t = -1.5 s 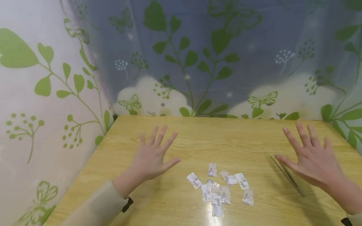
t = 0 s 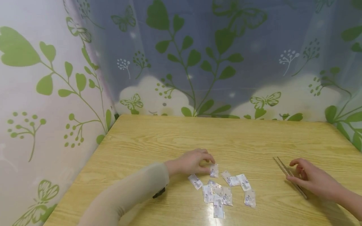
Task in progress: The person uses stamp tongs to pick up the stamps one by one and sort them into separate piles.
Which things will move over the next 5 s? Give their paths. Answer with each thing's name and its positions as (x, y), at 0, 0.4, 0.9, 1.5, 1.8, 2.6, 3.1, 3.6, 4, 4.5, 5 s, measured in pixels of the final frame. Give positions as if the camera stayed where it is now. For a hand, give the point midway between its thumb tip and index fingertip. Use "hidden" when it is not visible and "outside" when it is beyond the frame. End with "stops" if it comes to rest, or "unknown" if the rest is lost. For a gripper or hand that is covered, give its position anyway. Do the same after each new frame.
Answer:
metal stamp tongs: (291, 177) (292, 177) (286, 170) (284, 159) (278, 149) (241, 157) (233, 162) (230, 165) (230, 166) (240, 156) (231, 139)
small white stamp packet: (214, 171) (214, 171) (214, 171) (214, 171) (214, 171) (214, 171) (214, 170) (214, 171) (214, 171) (223, 160) (216, 143)
left hand: (211, 166) (211, 167) (211, 168) (211, 168) (211, 167) (211, 168) (210, 168) (210, 168) (210, 168) (199, 167) (193, 174)
right hand: (282, 169) (282, 169) (281, 169) (280, 160) (275, 150) (236, 156) (229, 160) (227, 164) (227, 165) (238, 155) (230, 140)

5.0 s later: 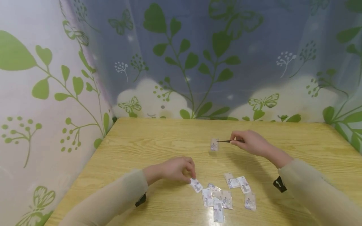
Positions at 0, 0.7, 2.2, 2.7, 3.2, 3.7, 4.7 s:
metal stamp tongs: (230, 141) (208, 135) (197, 133) (213, 136) (227, 146) (231, 162) (212, 180)
small white stamp packet: (214, 145) (195, 139) (184, 137) stops
right hand: (229, 142) (207, 135) (198, 134) (213, 137) (226, 146) (228, 161) (213, 179)

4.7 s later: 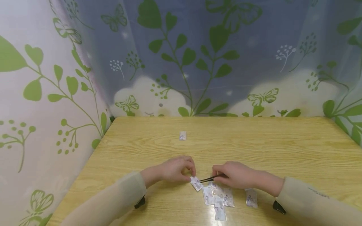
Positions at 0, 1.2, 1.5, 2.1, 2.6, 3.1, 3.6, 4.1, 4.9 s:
metal stamp tongs: (212, 178) (211, 179) (210, 177) (209, 176) (219, 166) (250, 144) (265, 135) (267, 137) (264, 138)
small white stamp packet: (196, 183) (197, 184) (197, 184) (196, 184) (207, 172) (235, 145) (249, 134) (252, 134) (249, 136)
left hand: (192, 176) (192, 176) (191, 176) (192, 176) (196, 171) (218, 169) (225, 169) stops
right hand: (213, 178) (212, 178) (211, 176) (211, 175) (221, 165) (248, 144) (260, 136) stops

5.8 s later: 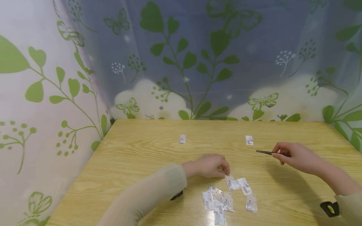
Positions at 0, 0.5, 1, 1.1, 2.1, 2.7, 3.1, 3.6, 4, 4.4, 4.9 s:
metal stamp tongs: (272, 153) (259, 171) (249, 178) (250, 179) (247, 175) (247, 178) (248, 180) (247, 180) (247, 174) (244, 177) (243, 176)
right hand: (267, 153) (255, 169) (246, 177) (246, 178) (243, 175) (244, 177) (244, 179) (244, 178) (243, 173) stops

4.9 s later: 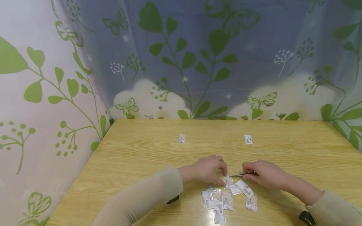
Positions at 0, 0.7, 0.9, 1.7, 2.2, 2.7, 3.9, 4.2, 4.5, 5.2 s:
metal stamp tongs: (243, 175) (243, 172) (243, 170) (241, 156) (214, 142) (200, 138) (210, 137) (224, 141) (238, 144) (242, 174)
small white stamp packet: (228, 181) (230, 179) (230, 178) (226, 160) (200, 147) (188, 143) stops
left hand: (223, 179) (223, 178) (223, 178) (209, 179) (207, 186) stops
right hand: (241, 174) (242, 171) (242, 169) (239, 155) (213, 142) (200, 138) (210, 137) (223, 141) (236, 145) (240, 174)

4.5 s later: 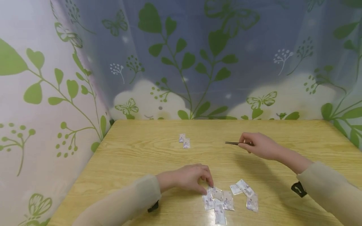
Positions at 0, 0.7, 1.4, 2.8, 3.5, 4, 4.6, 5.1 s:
metal stamp tongs: (239, 144) (242, 174) (230, 185) (228, 185) (228, 185) (229, 183) (230, 184) (235, 189)
right hand: (236, 145) (240, 174) (228, 184) (227, 184) (227, 182) (227, 181) (229, 183) (234, 185)

